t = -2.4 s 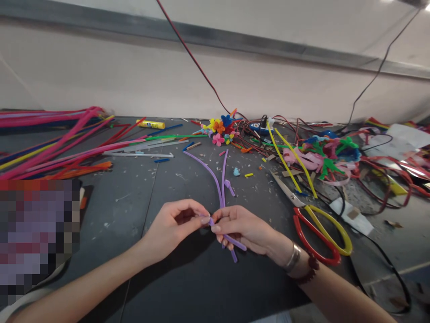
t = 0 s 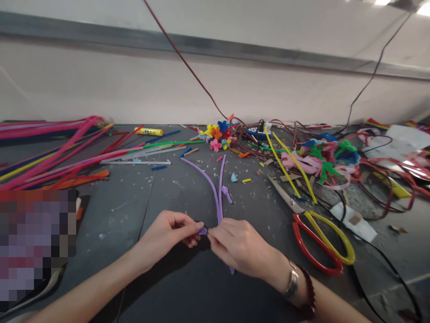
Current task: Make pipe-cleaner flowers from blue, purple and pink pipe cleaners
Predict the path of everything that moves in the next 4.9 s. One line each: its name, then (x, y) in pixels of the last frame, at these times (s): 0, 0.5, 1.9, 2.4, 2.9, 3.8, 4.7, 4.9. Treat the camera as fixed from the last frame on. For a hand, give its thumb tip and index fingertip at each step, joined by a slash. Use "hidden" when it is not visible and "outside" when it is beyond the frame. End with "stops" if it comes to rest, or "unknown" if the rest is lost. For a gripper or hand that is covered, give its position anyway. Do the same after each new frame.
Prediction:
short purple pipe cleaner with looped end: (206, 232) (222, 214) (209, 259) (208, 261) (210, 263) (208, 258) (222, 256) (220, 244)
left hand: (204, 225)/(202, 238) (225, 235)/(231, 234) (223, 251)/(223, 254) (221, 258)/(222, 258) (220, 259)/(223, 259) (222, 253)/(222, 255) (225, 245)/(219, 246) (222, 232)/(217, 236)
right hand: (212, 239)/(213, 247) (221, 210)/(222, 218) (227, 258)/(225, 249) (224, 265)/(225, 257) (224, 262)/(224, 254) (224, 256)/(226, 252) (222, 238)/(220, 232) (220, 251)/(216, 236)

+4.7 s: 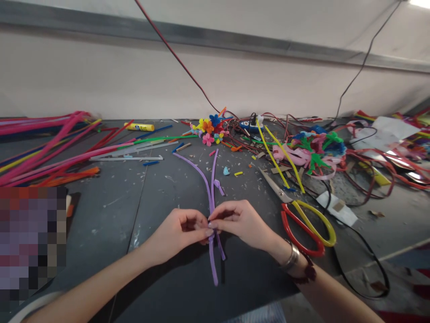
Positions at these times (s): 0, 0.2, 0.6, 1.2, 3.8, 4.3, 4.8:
short purple pipe cleaner with looped end: (212, 244) (210, 233) (212, 226) (215, 227) (226, 193) (232, 187) (232, 187)
scissors with red and yellow handles: (294, 214) (294, 214) (294, 214) (294, 214) hidden hidden (300, 203)
left hand: (215, 233)/(209, 235) (212, 222)/(207, 226) (209, 212)/(207, 219) (209, 216)/(206, 228) (218, 210)/(215, 222) (218, 211)/(215, 223) unknown
right hand: (211, 227)/(210, 222) (209, 240)/(206, 226) (207, 223)/(207, 230) (207, 228)/(211, 233) unknown

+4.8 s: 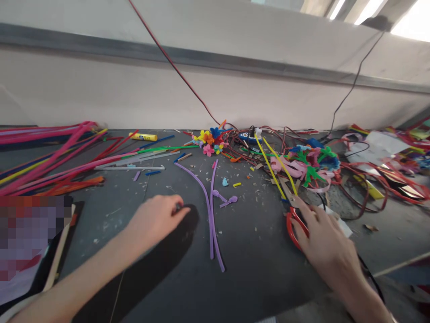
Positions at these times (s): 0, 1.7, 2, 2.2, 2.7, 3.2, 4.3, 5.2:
long purple pipe cleaner: (206, 194) (194, 274) (194, 238) (201, 225) (206, 202) (194, 238) (175, 251) (179, 261)
right hand: (293, 219)/(295, 208) (216, 246)/(200, 245) (230, 241)/(224, 252) (218, 226)/(215, 237) (231, 215)/(225, 218) (218, 207)/(213, 204) (213, 216)/(206, 213) (213, 216)/(208, 213)

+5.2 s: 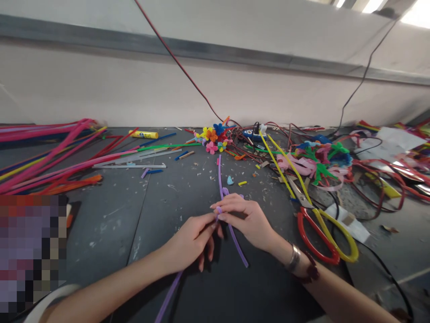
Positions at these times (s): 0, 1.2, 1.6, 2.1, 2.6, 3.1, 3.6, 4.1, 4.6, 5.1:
long purple pipe cleaner: (184, 267) (174, 263) (180, 263) (192, 253) (203, 230) (181, 272) (181, 275) (168, 244) (176, 234) (180, 222)
left hand: (220, 225)/(224, 233) (224, 227)/(226, 240) (223, 229)/(225, 248) (219, 239)/(215, 253) (220, 223)/(217, 240) (222, 232)/(231, 252) (227, 239)/(233, 271) (208, 225)/(215, 227) (201, 230)/(215, 221) (212, 222)/(212, 229)
right hand: (221, 216)/(215, 213) (222, 222)/(219, 219) (223, 223)/(221, 226) (214, 223)/(222, 232) (220, 218)/(216, 220) (221, 225)/(211, 214) (222, 234)/(224, 235) (222, 212)/(218, 213) (220, 215)/(222, 225) (217, 230)/(216, 240)

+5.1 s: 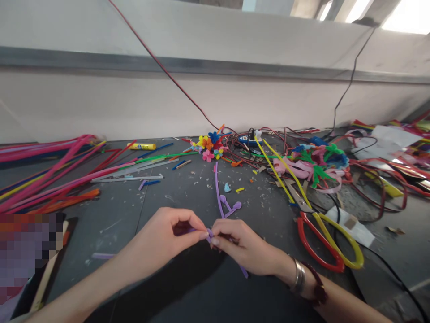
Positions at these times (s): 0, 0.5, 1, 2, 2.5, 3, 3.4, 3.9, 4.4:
long purple pipe cleaner: (175, 234) (193, 234) (191, 237) (207, 279) (208, 280) (242, 274) (243, 278) (245, 276) (249, 271)
left hand: (207, 232)/(208, 239) (209, 234)/(200, 234) (209, 227)/(196, 227) (211, 236)/(215, 231) (210, 228)/(209, 227) (211, 225)/(213, 224) (211, 227)/(211, 227) (209, 234)/(211, 229) (209, 233)/(210, 233)
right hand: (213, 240)/(213, 251) (212, 239)/(210, 252) (220, 234)/(213, 234) (215, 237)/(217, 250) (210, 236)/(207, 241) (211, 234)/(208, 240) (211, 238)/(210, 250) (209, 237)/(209, 245) (212, 233)/(211, 243)

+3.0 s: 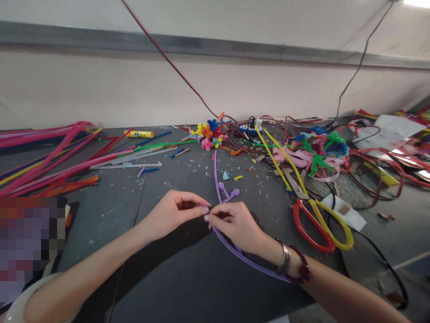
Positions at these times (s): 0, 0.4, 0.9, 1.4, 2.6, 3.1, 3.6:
long purple pipe cleaner: (236, 254) (238, 257) (240, 255) (243, 251) (248, 244) (252, 247) (232, 255)
left hand: (208, 210)/(210, 209) (208, 211)/(208, 212) (206, 218)/(208, 214) (206, 217)/(207, 217) (202, 218)/(212, 213) (206, 224)/(210, 228) (223, 231)/(230, 229)
right hand: (208, 218)/(205, 224) (207, 222)/(207, 233) (206, 221)/(206, 229) (209, 218)/(208, 227) (209, 215)/(213, 224) (212, 227)/(216, 232) (217, 202)/(219, 209)

